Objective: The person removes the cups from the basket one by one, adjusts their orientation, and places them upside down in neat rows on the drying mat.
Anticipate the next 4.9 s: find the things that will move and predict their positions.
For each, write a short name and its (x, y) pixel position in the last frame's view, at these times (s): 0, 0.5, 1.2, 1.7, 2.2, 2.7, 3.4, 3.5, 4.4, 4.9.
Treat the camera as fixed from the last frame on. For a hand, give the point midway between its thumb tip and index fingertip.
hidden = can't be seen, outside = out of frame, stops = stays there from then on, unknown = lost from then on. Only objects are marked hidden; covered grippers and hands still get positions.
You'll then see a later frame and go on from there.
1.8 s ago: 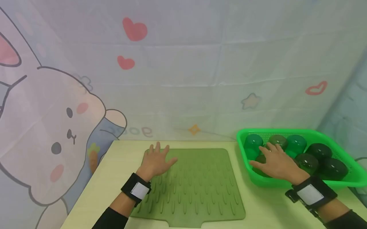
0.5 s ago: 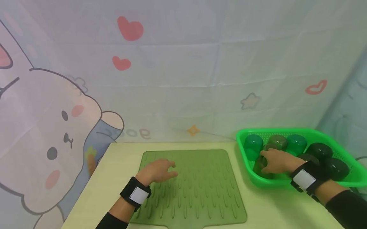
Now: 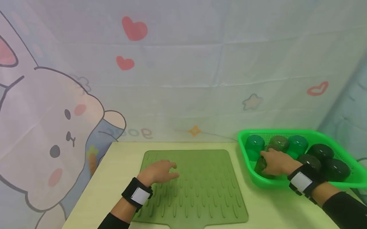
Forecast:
amber translucent cup: (264, 166) (265, 164) (261, 153) (245, 157) (223, 165) (208, 169) (203, 170) (203, 170) (188, 159) (164, 150)
left hand: (183, 168) (184, 168) (186, 167) (189, 167) (196, 166) (200, 166) (203, 167) (203, 168) (192, 158) (171, 148)
right hand: (260, 160) (263, 157) (260, 146) (247, 151) (229, 157) (217, 161) (210, 163) (209, 163) (220, 157) (232, 156)

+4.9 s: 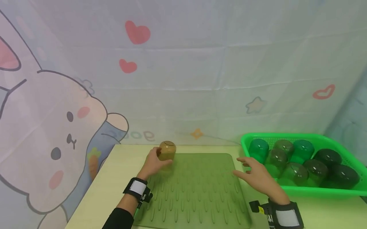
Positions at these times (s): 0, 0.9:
amber translucent cup: (166, 153) (155, 155)
left hand: (173, 151) (163, 152)

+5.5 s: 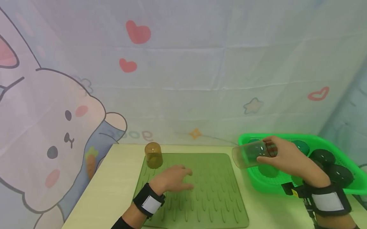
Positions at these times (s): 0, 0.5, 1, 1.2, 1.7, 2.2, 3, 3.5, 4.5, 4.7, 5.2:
pale pink translucent cup: (252, 154) (232, 164) (215, 170) (211, 173) (211, 173) (211, 173) (202, 160) (192, 152) (187, 155) stops
left hand: (198, 176) (202, 173) (206, 167) (209, 168) (210, 170) (210, 172) (204, 158) (196, 149) (192, 150) (192, 151) (187, 150)
right hand: (257, 147) (239, 156) (225, 162) (220, 165) (218, 165) (217, 166) (219, 163) (219, 163) (219, 164) (219, 165) (223, 165)

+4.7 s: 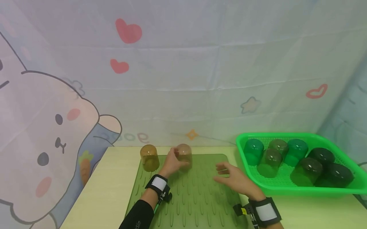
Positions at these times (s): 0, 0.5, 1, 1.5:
left hand: (189, 152) (184, 152) (185, 174) (185, 179)
right hand: (217, 166) (220, 167) (245, 162) (267, 155)

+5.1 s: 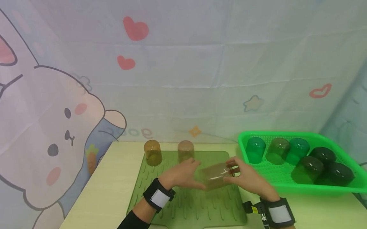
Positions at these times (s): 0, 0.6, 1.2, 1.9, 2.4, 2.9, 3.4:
pale pink translucent cup: (217, 176) (212, 177) (211, 179) (213, 176) (218, 164) (219, 157) (218, 155)
left hand: (207, 170) (210, 175) (209, 176) (199, 174) (192, 180) (190, 181) (190, 182)
right hand: (226, 165) (221, 168) (216, 169) (218, 166) (220, 156) (218, 149) (217, 144)

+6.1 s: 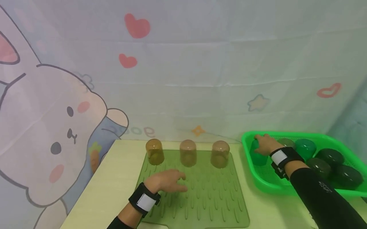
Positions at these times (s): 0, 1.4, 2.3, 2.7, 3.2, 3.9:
teal translucent cup: hidden (246, 149) (218, 173) (209, 178) (208, 178) (197, 177)
left hand: (192, 179) (196, 181) (199, 173) (205, 173) (208, 175) (200, 173)

